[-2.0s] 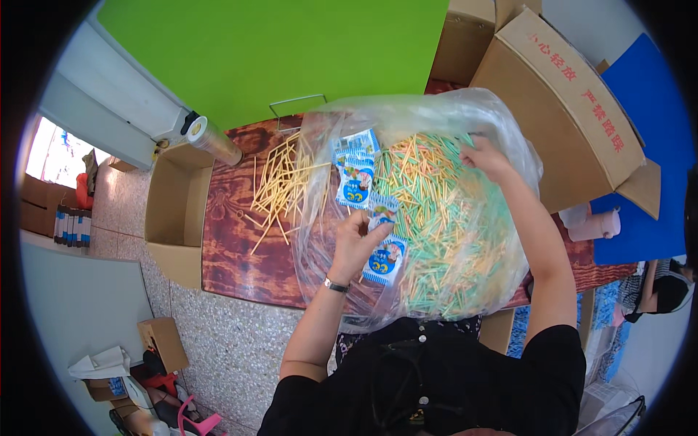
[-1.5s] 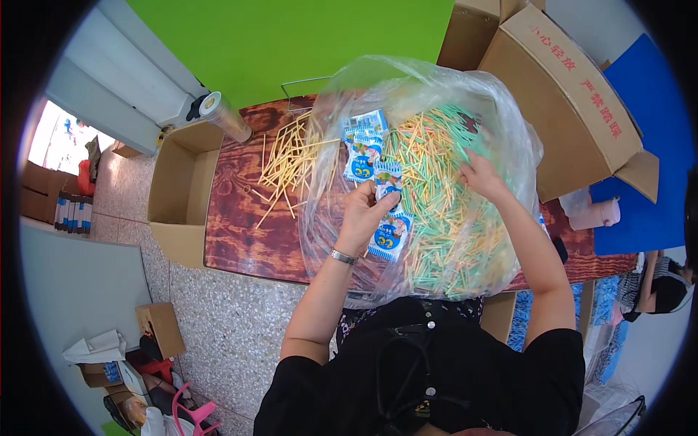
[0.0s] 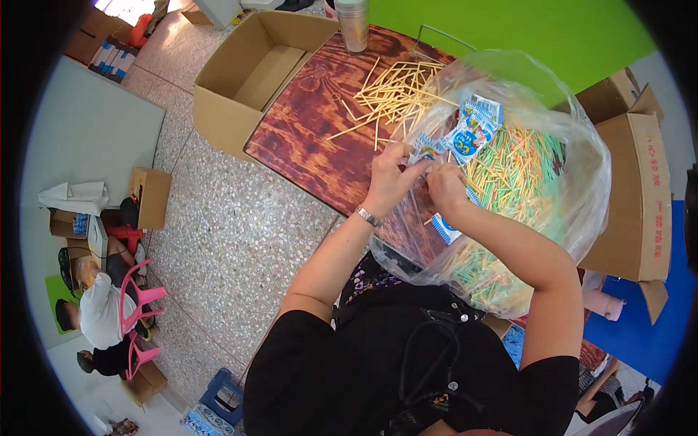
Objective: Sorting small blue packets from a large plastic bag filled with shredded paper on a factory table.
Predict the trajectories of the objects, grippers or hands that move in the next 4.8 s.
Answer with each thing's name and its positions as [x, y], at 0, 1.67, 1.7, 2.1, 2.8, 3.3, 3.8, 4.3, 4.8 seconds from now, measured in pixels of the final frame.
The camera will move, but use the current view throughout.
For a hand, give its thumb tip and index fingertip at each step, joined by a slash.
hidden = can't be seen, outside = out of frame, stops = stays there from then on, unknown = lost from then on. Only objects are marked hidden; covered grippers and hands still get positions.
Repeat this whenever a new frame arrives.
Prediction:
blue and white CC packet: [425, 152] [475, 141] stops
blue and white CC packet: [453, 221] [453, 221] [453, 221] [455, 214] [499, 192] [488, 191] [492, 193] [490, 190] [509, 172]
bunch of green candy straws: hidden hidden hidden hidden hidden hidden hidden [546, 173] [541, 188]
left hand: [421, 161]/[418, 152] [457, 160]/[461, 148] [457, 162]/[463, 150] [457, 169]/[464, 158] [488, 198]/[471, 196] [480, 198]/[466, 192] [486, 201]/[470, 196] [484, 199]/[470, 195] [507, 177]/[509, 169]
right hand: [445, 180]/[448, 172] [487, 148]/[491, 142] [486, 149]/[490, 144] [469, 208]/[478, 201] [506, 189]/[508, 182] [554, 174]/[556, 166] [538, 180]/[543, 175] [544, 173]/[550, 175] [542, 184]/[533, 185]

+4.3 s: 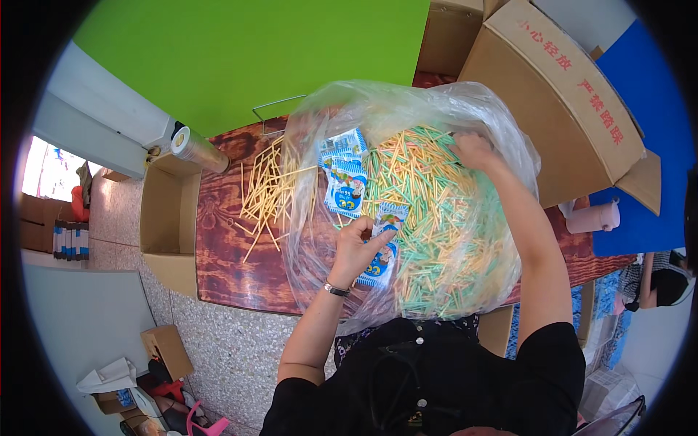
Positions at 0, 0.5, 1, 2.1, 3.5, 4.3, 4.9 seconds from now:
blue and white CC packet: [388, 223] [379, 208] [322, 214] [331, 236] [322, 239] [341, 238] [352, 203]
bunch of green candy straws: [454, 147] [438, 183] [388, 207] [406, 220] [354, 217] [346, 223] [388, 183]
left hand: [391, 233]/[376, 237] [388, 207]/[388, 196] [332, 213]/[331, 201] [342, 236]/[337, 238] [333, 237]/[319, 239] [352, 234]/[341, 234] [342, 216]/[340, 214]
right hand: [451, 149]/[460, 144] [436, 179]/[429, 185] [386, 219]/[391, 218] [414, 235]/[415, 228] [363, 232]/[363, 217] [366, 216]/[367, 207] [399, 171]/[384, 140]

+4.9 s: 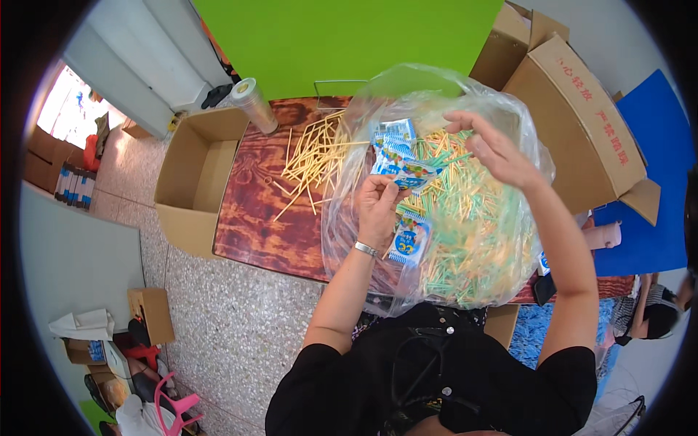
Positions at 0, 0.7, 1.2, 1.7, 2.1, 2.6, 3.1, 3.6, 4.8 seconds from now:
blue and white CC packet: [408, 171] [424, 188] [426, 184] [410, 191] [399, 177] [392, 171] stops
blue and white CC packet: [408, 240] [408, 240] [408, 240] [408, 240] [408, 240] [408, 240] [409, 238] [421, 207] [422, 191]
left hand: [393, 185]/[391, 182] [408, 195]/[414, 188] [407, 196]/[416, 189] [396, 196]/[405, 190] [386, 191]/[395, 188] [384, 181]/[382, 175] [391, 199]/[390, 190] [415, 210]/[415, 211] [422, 204]/[412, 207]
right hand: [464, 141]/[451, 120] [457, 145]/[437, 133] [444, 157]/[428, 140] [426, 191]/[417, 165] [424, 178]/[412, 166] [404, 160]/[403, 148] [419, 224]/[420, 215] [425, 198]/[427, 193] [491, 125]/[488, 120]

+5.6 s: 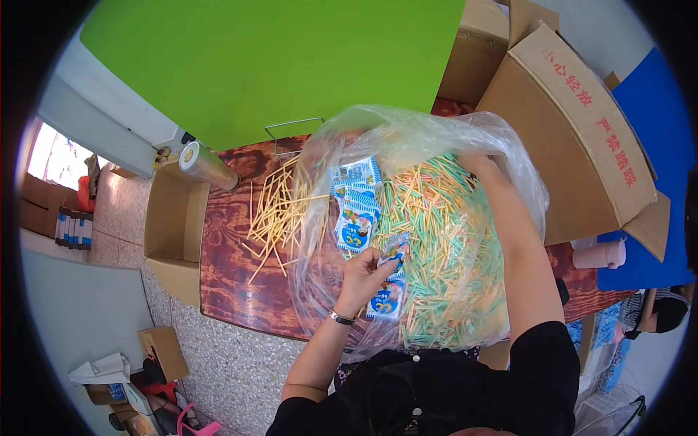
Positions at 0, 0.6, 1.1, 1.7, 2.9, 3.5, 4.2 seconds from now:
blue and white CC packet: [394, 252] [371, 258] [310, 275] [286, 274] [340, 276] [358, 267] [358, 322]
bunch of green candy straws: hidden [448, 206] [371, 257] [351, 265] [350, 259] [357, 270] hidden
left hand: [393, 262]/[386, 264] [380, 259]/[380, 243] [323, 264]/[324, 249] [300, 267]/[297, 254] [356, 275]/[341, 274] [368, 276]/[355, 259] [379, 296]/[373, 284]
right hand: [459, 146]/[458, 141] [441, 207]/[441, 216] [371, 268]/[373, 272] [361, 267]/[365, 260] [369, 256]/[370, 244] [375, 276]/[332, 247] [363, 345]/[339, 322]

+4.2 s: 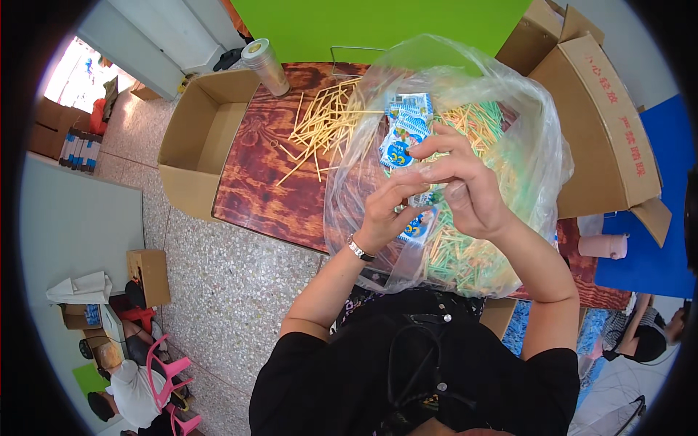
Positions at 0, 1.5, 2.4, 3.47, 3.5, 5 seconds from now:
blue and white CC packet: [423, 197] [405, 148] stops
blue and white CC packet: [416, 226] [414, 221] [437, 181] [428, 184] [429, 183] [368, 165]
left hand: [421, 205]/[424, 186] [396, 182]/[402, 166] [431, 190]/[424, 191] [417, 195]/[412, 190] [419, 194]/[412, 191] [372, 164]/[372, 160]
right hand: [453, 188]/[430, 166] [428, 202]/[433, 191] [447, 181]/[446, 173] [489, 110]/[489, 110] [489, 108]/[488, 108] [412, 182]/[424, 187]

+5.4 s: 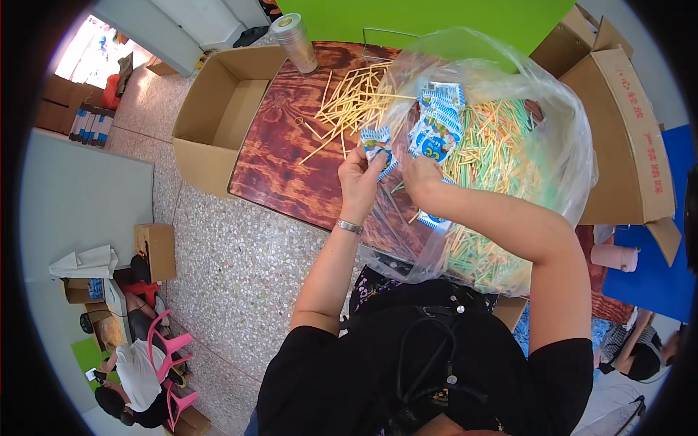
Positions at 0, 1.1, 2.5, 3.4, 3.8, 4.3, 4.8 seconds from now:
blue and white CC packet: [378, 150] [409, 159] [434, 144] stops
blue and white CC packet: [435, 217] [435, 217] [435, 217] [457, 184] [457, 169] stops
bunch of green candy straws: [400, 185] [436, 148] hidden hidden hidden hidden hidden
left hand: [381, 154]/[378, 153] [413, 170]/[399, 167] [416, 160]/[418, 144] [445, 185]/[441, 179] [454, 178]/[443, 178] [453, 187]/[437, 187] [449, 184]/[444, 181]
right hand: [419, 184]/[423, 179] [444, 160]/[448, 149] [447, 138]/[449, 129] [464, 178]/[467, 171] [498, 130]/[493, 124] [511, 109]/[511, 101] [527, 114]/[527, 111]

